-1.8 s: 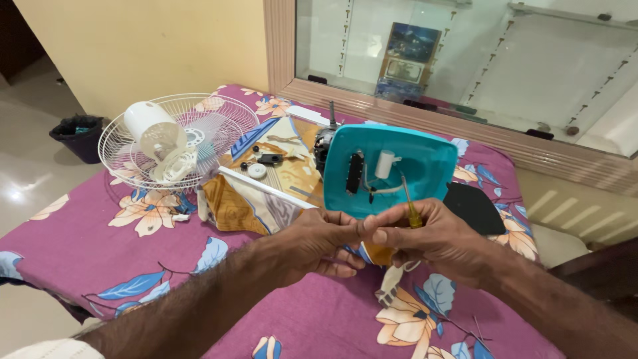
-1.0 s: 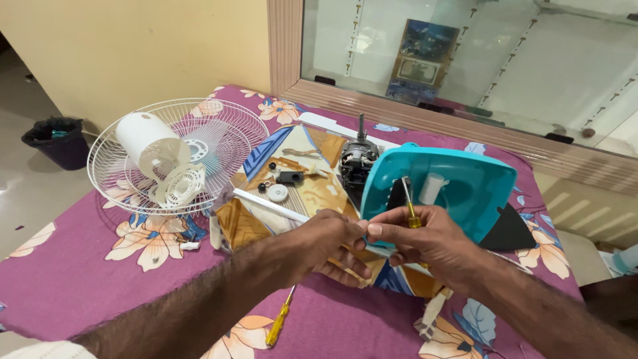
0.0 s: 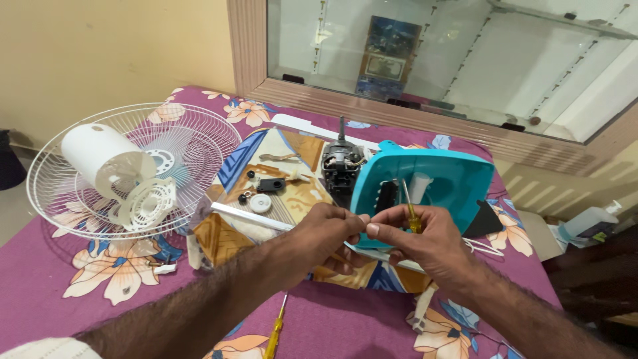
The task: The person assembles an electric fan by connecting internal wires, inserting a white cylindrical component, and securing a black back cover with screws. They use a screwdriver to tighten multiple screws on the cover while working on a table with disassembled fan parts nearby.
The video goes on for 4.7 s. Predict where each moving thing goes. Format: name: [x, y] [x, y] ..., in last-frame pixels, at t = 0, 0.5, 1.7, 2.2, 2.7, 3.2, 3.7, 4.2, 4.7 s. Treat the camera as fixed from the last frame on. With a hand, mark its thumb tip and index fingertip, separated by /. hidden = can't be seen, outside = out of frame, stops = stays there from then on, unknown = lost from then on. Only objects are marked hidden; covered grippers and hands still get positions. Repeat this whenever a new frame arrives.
yellow-handled screwdriver: [413, 217] [468, 233] [503, 223] [495, 195] [486, 188] [491, 199] [473, 205] [491, 202] [474, 194]
left hand: [366, 218]/[362, 235] [418, 233]/[410, 250] [428, 213]/[400, 218] [445, 201]/[449, 167] [432, 213]/[445, 177] [438, 211]/[444, 199] [440, 220]/[431, 207] [433, 207]/[438, 185] [422, 205]/[431, 184]
right hand: [374, 229]/[373, 228] [430, 245]/[423, 243] [468, 233]/[461, 232] [462, 198]/[459, 200] [454, 191]/[452, 194] [458, 203]/[457, 207] [444, 214]/[443, 218] [457, 206]/[454, 207] [443, 197]/[438, 196]

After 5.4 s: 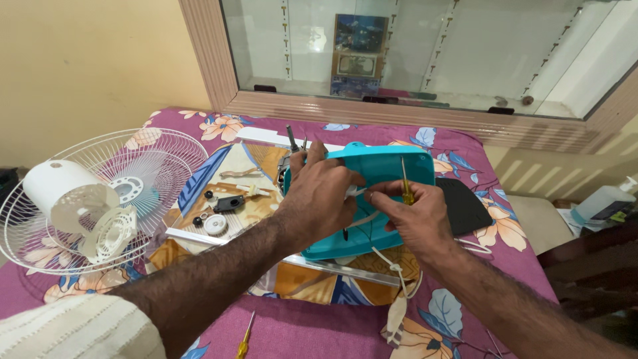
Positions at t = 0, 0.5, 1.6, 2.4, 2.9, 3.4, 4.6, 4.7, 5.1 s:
yellow-handled screwdriver: [407, 190] [403, 197] [398, 198] [400, 200] [396, 196] [388, 217] [381, 217] stops
left hand: [345, 205]/[358, 183] [343, 204]/[355, 186] [342, 201]/[355, 186] [347, 204]/[351, 186] [346, 200]/[350, 180] [354, 205]/[350, 189] stops
right hand: [371, 195]/[369, 196] [368, 200]/[369, 199] [365, 198]/[365, 196] [370, 201]/[369, 200] [368, 196]/[365, 197] [374, 195]/[368, 200] [383, 222]/[368, 230] [381, 219]/[366, 228] [376, 213]/[373, 220]

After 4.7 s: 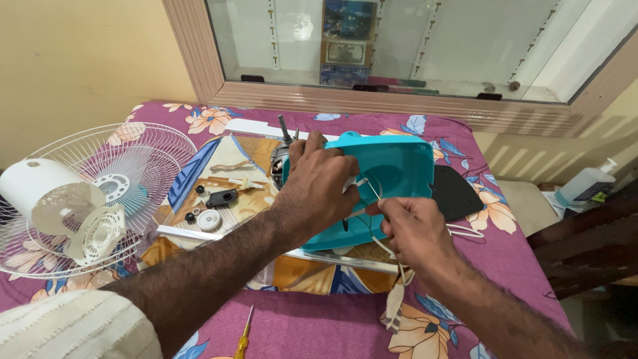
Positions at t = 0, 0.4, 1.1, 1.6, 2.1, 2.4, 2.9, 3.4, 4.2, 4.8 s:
teal plastic fan base: [365, 191] [363, 191] [362, 190] [361, 181] [351, 179] stops
yellow-handled screwdriver: [383, 203] [381, 201] [382, 200] [387, 199] [377, 186] [379, 180] [382, 192] [378, 181] [381, 181] [379, 197]
left hand: [349, 186]/[351, 175] [348, 190]/[349, 177] [349, 190]/[349, 177] [347, 184]/[352, 169] [356, 149]/[341, 129] [346, 147]/[346, 132] [345, 162]/[344, 132] [325, 163]/[341, 132] [347, 176]/[344, 133] [327, 166]/[342, 134]
right hand: [384, 204]/[369, 214] [379, 198]/[376, 205] [377, 201]/[378, 207] [380, 183]/[374, 190] [371, 187]/[376, 191] [375, 180]/[381, 191] [370, 184]/[382, 186] [375, 175]/[376, 192] [372, 181]/[385, 189] [376, 182]/[376, 197]

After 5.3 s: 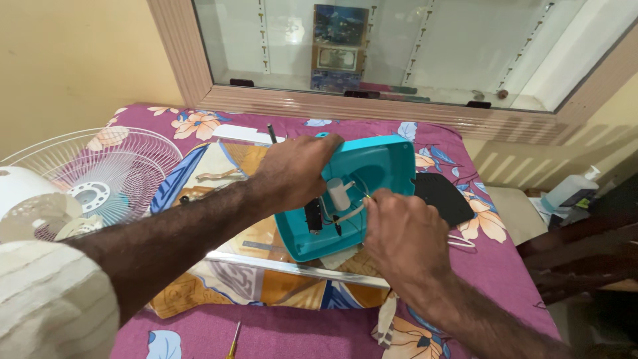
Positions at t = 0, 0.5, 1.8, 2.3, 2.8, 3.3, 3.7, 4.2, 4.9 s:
teal plastic fan base: [344, 196] [342, 195] [342, 193] [344, 197] [344, 194] [344, 197] [345, 196] [356, 201] [392, 219]
yellow-handled screwdriver: [371, 199] [376, 211] [367, 197] [368, 202] [366, 198] [368, 199] [381, 217] [409, 260] [420, 225]
left hand: [324, 182]/[336, 147] [317, 181]/[330, 145] [320, 181]/[328, 149] [320, 185]/[332, 147] [321, 182]/[329, 149] [320, 187]/[330, 150] [320, 188]/[332, 145] [333, 184]/[355, 145] [373, 202]/[359, 194]
right hand: [368, 203]/[377, 215] [369, 196]/[371, 210] [366, 196]/[376, 203] [365, 196]/[368, 209] [360, 197]/[367, 208] [364, 192]/[366, 204] [368, 191]/[373, 206] [400, 235]/[394, 252] [394, 171]/[389, 194]

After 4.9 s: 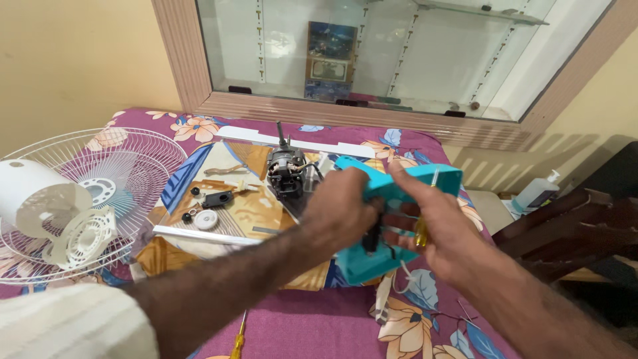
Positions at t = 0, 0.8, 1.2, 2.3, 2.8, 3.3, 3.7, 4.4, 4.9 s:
teal plastic fan base: [394, 217] [404, 234] [345, 204] [341, 197] stops
yellow-handled screwdriver: [424, 221] [426, 228] [385, 192] [487, 254] [474, 233] [450, 222] [472, 228] [527, 260] [476, 324]
black vented base cover: [438, 197] [438, 197] [438, 197] [438, 197] [438, 197] [449, 177] [463, 175] [523, 159] [333, 232]
left hand: [378, 201]/[363, 194] [388, 262]/[375, 220] [302, 183]/[301, 163] [377, 176]/[408, 152] [458, 240]/[464, 215] [457, 243]/[430, 228] [468, 235]/[429, 227] [484, 197]/[470, 206] [354, 245]/[356, 226]
right hand: [399, 170]/[393, 193] [392, 201]/[394, 205] [353, 176]/[346, 171] [464, 232]/[475, 236] [445, 210]/[450, 215] [426, 196]/[430, 203] [453, 201]/[461, 196] [521, 219]/[541, 234] [457, 276]/[485, 293]

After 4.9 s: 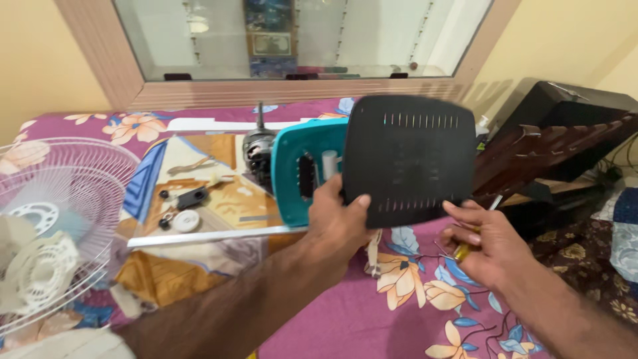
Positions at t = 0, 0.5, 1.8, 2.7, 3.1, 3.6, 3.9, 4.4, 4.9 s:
teal plastic fan base: [321, 173] [321, 173] [339, 132] [344, 149] [348, 136] [337, 134] [321, 131] [341, 118] [335, 129]
yellow-handled screwdriver: [472, 239] [456, 198] [428, 157] [448, 143] [462, 130] [454, 129] [480, 113] [451, 152] hidden
black vented base cover: [410, 162] [354, 193] [352, 165] [359, 137] [366, 124] [354, 124] [378, 96] [454, 224] [428, 237]
left hand: [366, 197]/[361, 181] [306, 228]/[293, 221] [303, 168]/[284, 174] [291, 126]/[297, 136] [290, 103]/[294, 126] [274, 112]/[278, 130] [262, 112]/[271, 129] [276, 96]/[280, 117] [279, 100]/[276, 119]
right hand: [449, 205]/[474, 213] [419, 191]/[422, 181] [396, 163]/[405, 154] [414, 123]/[417, 127] [437, 107]/[428, 111] [415, 136]/[413, 104] [446, 96]/[439, 89] [434, 165]/[425, 171] [408, 205]/[410, 196]

